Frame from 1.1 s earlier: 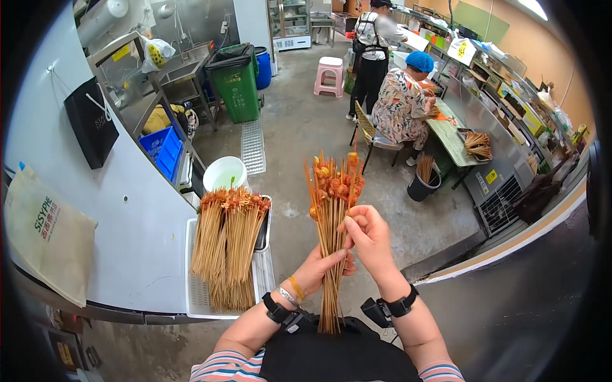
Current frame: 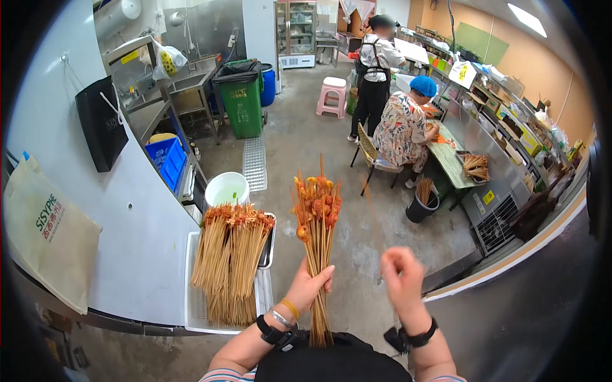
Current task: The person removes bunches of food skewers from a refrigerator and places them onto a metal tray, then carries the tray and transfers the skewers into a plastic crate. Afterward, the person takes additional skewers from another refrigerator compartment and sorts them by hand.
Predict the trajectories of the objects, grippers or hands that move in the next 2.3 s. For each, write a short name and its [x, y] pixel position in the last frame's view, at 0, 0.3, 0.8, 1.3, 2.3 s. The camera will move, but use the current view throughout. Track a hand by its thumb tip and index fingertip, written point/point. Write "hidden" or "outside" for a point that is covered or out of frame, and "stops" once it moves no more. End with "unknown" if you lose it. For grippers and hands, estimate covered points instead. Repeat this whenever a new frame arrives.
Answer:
single bamboo skewer: [382, 244] [359, 278] [349, 269] [339, 274] [343, 271]
right hand: [386, 256]/[388, 255] [360, 279]/[362, 279] [351, 273]/[352, 274] [341, 279]/[341, 279] [346, 276]/[345, 275]

